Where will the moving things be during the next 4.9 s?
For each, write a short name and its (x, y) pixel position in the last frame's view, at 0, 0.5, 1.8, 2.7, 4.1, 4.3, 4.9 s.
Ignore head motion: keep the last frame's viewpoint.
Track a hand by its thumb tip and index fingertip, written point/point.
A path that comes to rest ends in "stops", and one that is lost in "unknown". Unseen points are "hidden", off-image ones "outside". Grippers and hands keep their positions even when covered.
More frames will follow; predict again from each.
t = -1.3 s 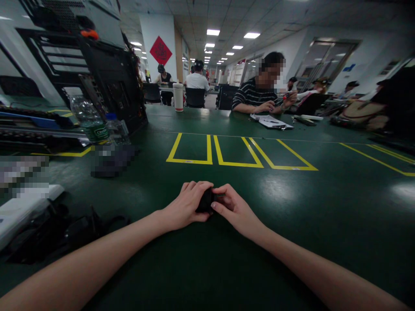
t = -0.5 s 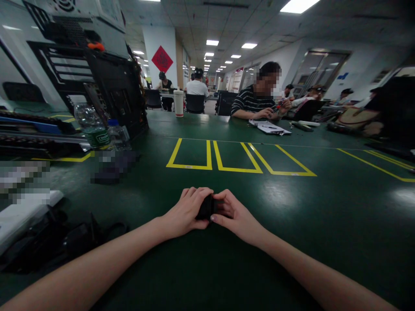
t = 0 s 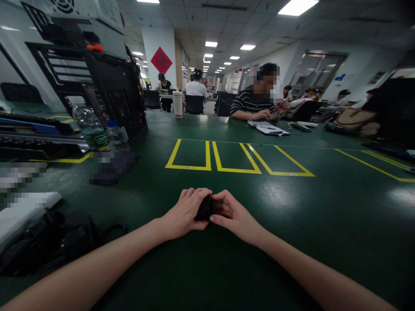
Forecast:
right hand: (213, 218)/(212, 203) (213, 213)/(211, 201) (213, 215)/(214, 202) (214, 209)/(211, 199) (214, 217)/(212, 205) (215, 214)/(213, 201) (209, 214)/(211, 203)

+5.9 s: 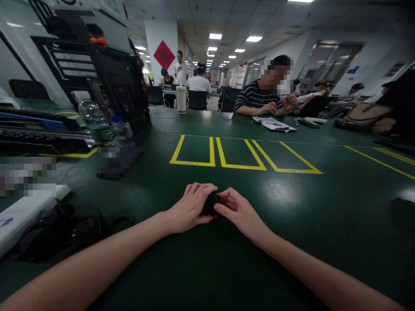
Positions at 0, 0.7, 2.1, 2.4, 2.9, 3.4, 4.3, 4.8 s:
left hand: (212, 217)/(219, 190) (212, 216)/(220, 191) (213, 217)/(220, 190) (217, 221)/(221, 190) (218, 212)/(222, 191) (218, 209)/(222, 193) (214, 220)/(220, 193) (213, 218)/(219, 191)

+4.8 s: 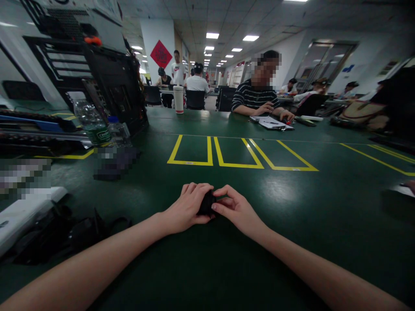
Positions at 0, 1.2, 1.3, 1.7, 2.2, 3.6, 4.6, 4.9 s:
left hand: (211, 217)/(216, 190) (210, 213)/(216, 186) (207, 207)/(214, 183) (206, 215)/(210, 188) (208, 226)/(212, 192) (212, 218)/(218, 190) (213, 224)/(214, 182) (215, 227)/(215, 188)

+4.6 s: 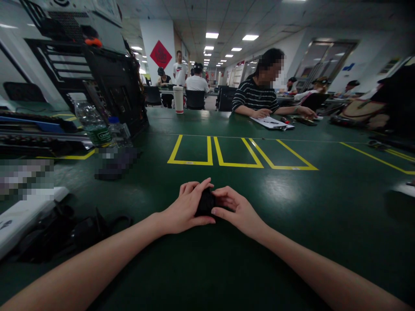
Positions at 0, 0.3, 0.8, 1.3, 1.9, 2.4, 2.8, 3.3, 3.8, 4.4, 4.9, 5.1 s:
left hand: (213, 222)/(214, 181) (214, 225)/(214, 187) (213, 221)/(215, 190) (213, 221)/(214, 189) (211, 220)/(215, 189) (211, 219)/(215, 190) (212, 220)/(214, 190) (212, 220)/(214, 189) (213, 217)/(214, 188) (215, 208)/(215, 185) stops
right hand: (214, 211)/(212, 197) (214, 206)/(212, 195) (214, 209)/(213, 198) (214, 211)/(213, 198) (214, 217)/(213, 199) (214, 215)/(212, 198) (214, 208)/(212, 196) (214, 208)/(213, 195) (214, 205)/(213, 195) (214, 196)/(213, 190) stops

